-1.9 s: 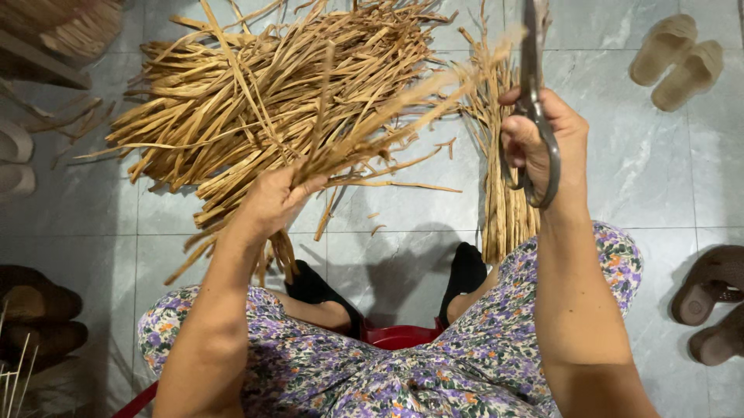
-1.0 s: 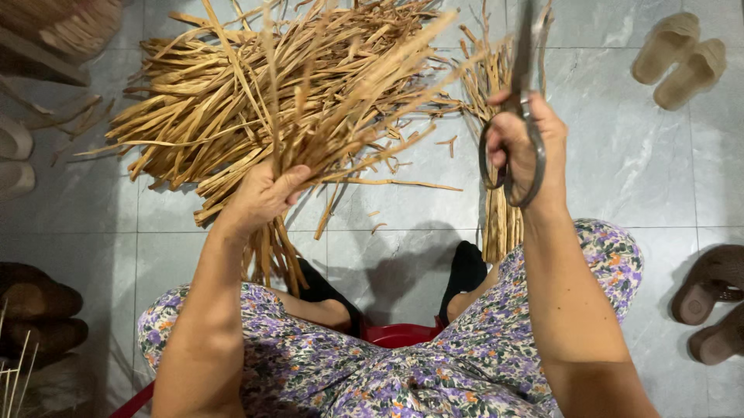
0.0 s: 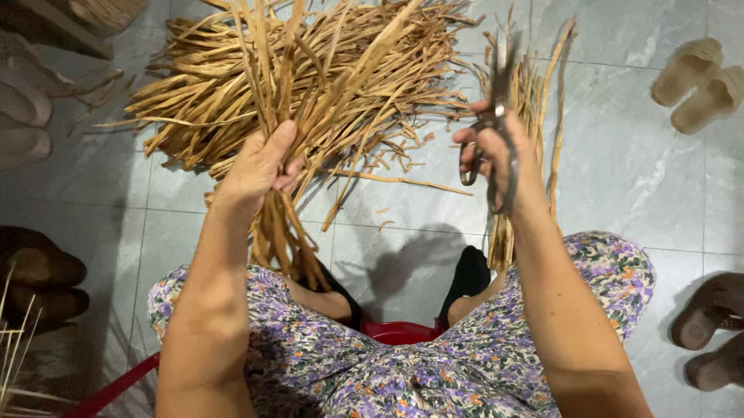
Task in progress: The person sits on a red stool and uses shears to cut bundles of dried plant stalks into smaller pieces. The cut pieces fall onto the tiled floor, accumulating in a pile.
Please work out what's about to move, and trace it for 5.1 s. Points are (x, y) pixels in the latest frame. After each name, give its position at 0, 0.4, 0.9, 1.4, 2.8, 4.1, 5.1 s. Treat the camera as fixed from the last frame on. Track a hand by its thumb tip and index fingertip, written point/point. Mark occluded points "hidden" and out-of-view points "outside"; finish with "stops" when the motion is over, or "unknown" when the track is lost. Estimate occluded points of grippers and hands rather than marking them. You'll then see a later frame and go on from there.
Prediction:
large metal shears: (496, 116) (442, 138) (444, 127) (449, 132) (454, 159) outside (706, 212)
bundle of dried stalks: (282, 134) (313, 130) (340, 137) (343, 136) (446, 156) (403, 110) (504, 163)
left hand: (291, 122)/(293, 151) (328, 106)/(329, 134) (371, 127)/(366, 140) (359, 126)/(363, 143) (431, 166)/(384, 112) (419, 87)/(410, 82) (497, 198)/(477, 174)
right hand: (479, 131)/(479, 109) (414, 164)/(427, 124) (416, 152)/(436, 111) (435, 149)/(436, 127) (440, 157)/(432, 136) outside (736, 217)/(722, 214)

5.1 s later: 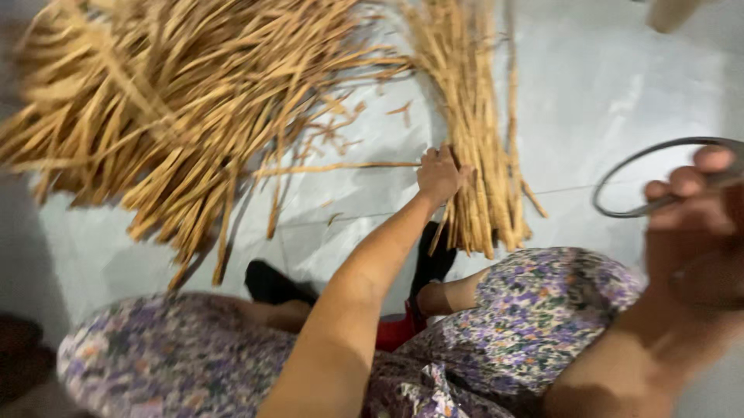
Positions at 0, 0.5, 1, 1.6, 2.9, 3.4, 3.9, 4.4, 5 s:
large metal shears: (703, 192) (635, 178) (589, 132) (594, 129) (576, 121) (610, 114) (558, 107) (562, 115) (477, 140)
bundle of dried stalks: hidden hidden hidden hidden (160, 206) (45, 188) (157, 160) (221, 152) (156, 144)
large heap of dried stalks: (180, 99) (180, 99) (177, 104) (87, 117) (43, 219) stops
left hand: (468, 171)/(443, 145) (291, 129)/(266, 88) (305, 133)/(266, 56) (204, 84)/(135, 37) (185, 200)/(170, 190) (68, 186)/(25, 150) (209, 175)/(160, 181) (261, 184)/(240, 179) (103, 115)/(131, 96)
right hand: (742, 199)/(725, 193) (676, 178)/(657, 168) (583, 151)/(585, 125) (597, 151)/(596, 129) (545, 146)/(553, 115) (568, 134)/(578, 99) (522, 127)/(529, 89) (529, 128)/(536, 93) (435, 166)/(455, 113)

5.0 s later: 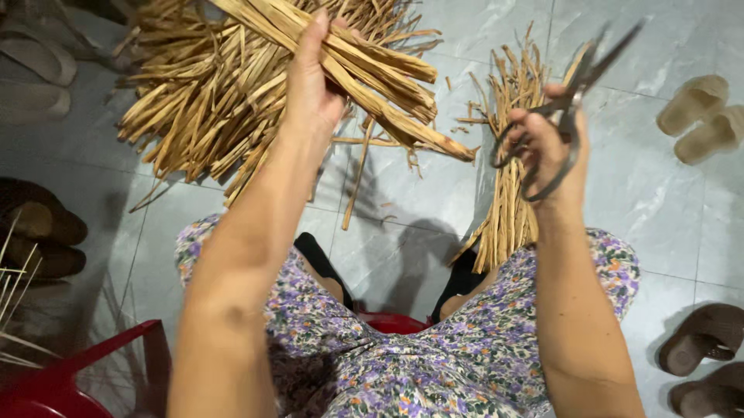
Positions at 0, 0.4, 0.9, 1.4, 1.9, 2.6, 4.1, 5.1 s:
large metal shears: (565, 107) (526, 99) (500, 113) (509, 104) (538, 112) (505, 130) (476, 133) (461, 124)
bundle of dried stalks: (331, 58) (321, 51) (310, 50) (307, 45) (318, 52) (313, 51) (350, 53) (384, 67)
left hand: (319, 23)/(330, 21) (314, 22)/(308, 9) (313, 17)/(285, 8) (330, 21)/(317, 17) (328, 27)/(325, 27) (329, 27)/(324, 26) (365, 35)/(359, 27) (427, 84)/(421, 72)
right hand: (532, 118)/(551, 90) (501, 113)/(507, 86) (463, 138)/(481, 112) (467, 124)/(491, 99) (492, 126)/(517, 101) (464, 138)/(498, 107) (450, 138)/(481, 109) (425, 164)/(474, 103)

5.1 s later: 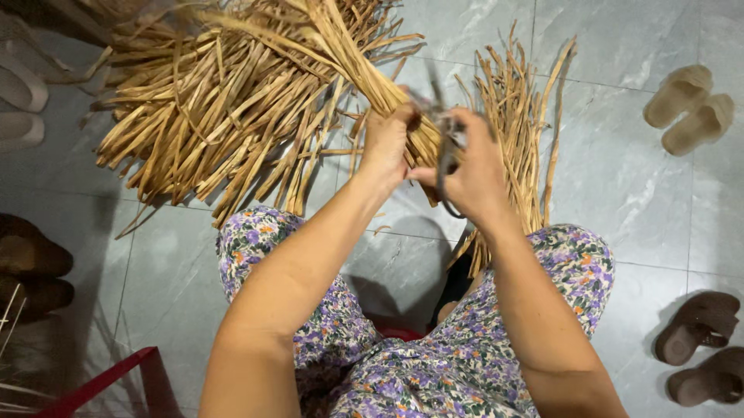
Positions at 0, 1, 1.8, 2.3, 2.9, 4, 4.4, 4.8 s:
large metal shears: (444, 134) (411, 290) (504, 154) (525, 131) (521, 141) (463, 157) (458, 158) (478, 150)
bundle of dried stalks: (366, 81) (312, 123) (426, 125) (434, 142) (380, 130) (375, 130) (379, 130) (391, 132)
left hand: (410, 95)/(403, 84) (292, 26)/(307, 27) (436, 133)/(422, 127) (463, 150)/(450, 140) (406, 109)/(393, 128) (401, 108)/(391, 121) (411, 122)/(405, 123) (403, 108)/(410, 133)
right hand: (412, 175)/(456, 112) (390, 290)/(390, 262) (458, 160)/(491, 136) (477, 144)/(507, 117) (481, 151)/(503, 132) (435, 181)/(453, 156) (432, 181)/(447, 155) (446, 172)/(463, 146)

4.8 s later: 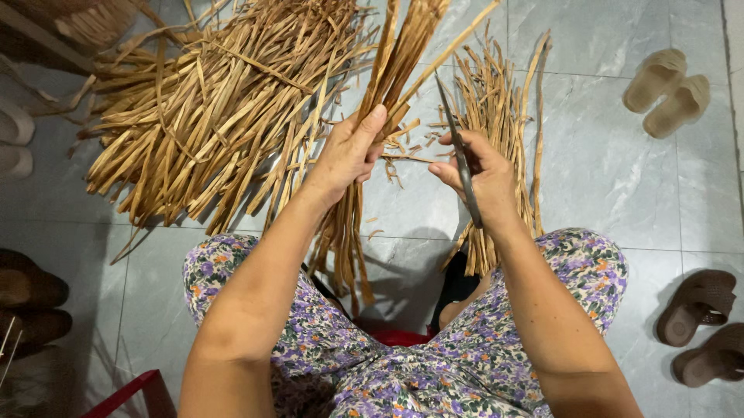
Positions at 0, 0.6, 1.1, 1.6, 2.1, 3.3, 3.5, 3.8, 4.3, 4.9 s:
large metal shears: (458, 145) (476, 133) (509, 125) (508, 122) (519, 123) (449, 139) (477, 115) (503, 110) (481, 116) (465, 120)
bundle of dried stalks: (370, 134) (400, 134) (358, 125) (351, 139) (316, 132) (299, 139) (303, 143) (279, 135) (266, 139) (257, 148)
left hand: (380, 110)/(389, 133) (400, 142)/(390, 147) (363, 127)/(365, 127) (342, 153)/(344, 150) (306, 141)/(317, 162) (286, 148)/(305, 162) (289, 154)/(301, 175) (266, 147)/(270, 173) (248, 157)/(247, 187) (247, 163)/(244, 192)
right hand: (429, 169)/(444, 142) (446, 161)/(463, 127) (471, 141)/(490, 117) (473, 140)/(490, 124) (481, 138)/(495, 122) (467, 142)/(428, 144) (481, 114)/(456, 114) (465, 119)/(488, 103) (452, 130)/(463, 113) (442, 135)/(447, 126)

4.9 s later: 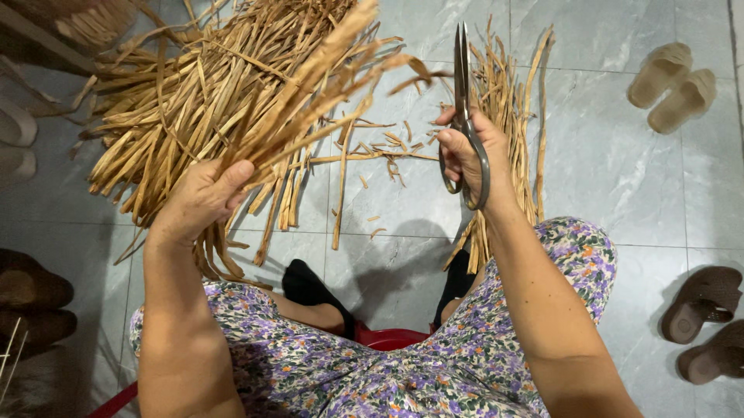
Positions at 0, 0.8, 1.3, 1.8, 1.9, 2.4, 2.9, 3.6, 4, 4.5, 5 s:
large metal shears: (463, 118) (374, 170) (526, 180) outside outside (721, 172) (632, 149) (582, 107) (602, 104) (635, 91) (639, 90)
bundle of dried stalks: (256, 149) (343, 143) (516, 171) (520, 166) (514, 172) (497, 186) hidden hidden hidden hidden hidden
bundle of dried stalks: hidden hidden hidden hidden hidden hidden (282, 155) (307, 133) (277, 124) (191, 147) hidden
left hand: (246, 164)/(243, 193) (297, 92)/(343, 99) (526, 229)/(514, 144) (542, 166)/(530, 151) (531, 177)/(516, 163) (515, 215)/(490, 207) (407, 178)/(397, 164) (314, 200)/(290, 187) (290, 128)/(283, 112) (164, 78)/(183, 74) unknown
right hand: (440, 134)/(445, 125) (352, 202)/(364, 160) unknown

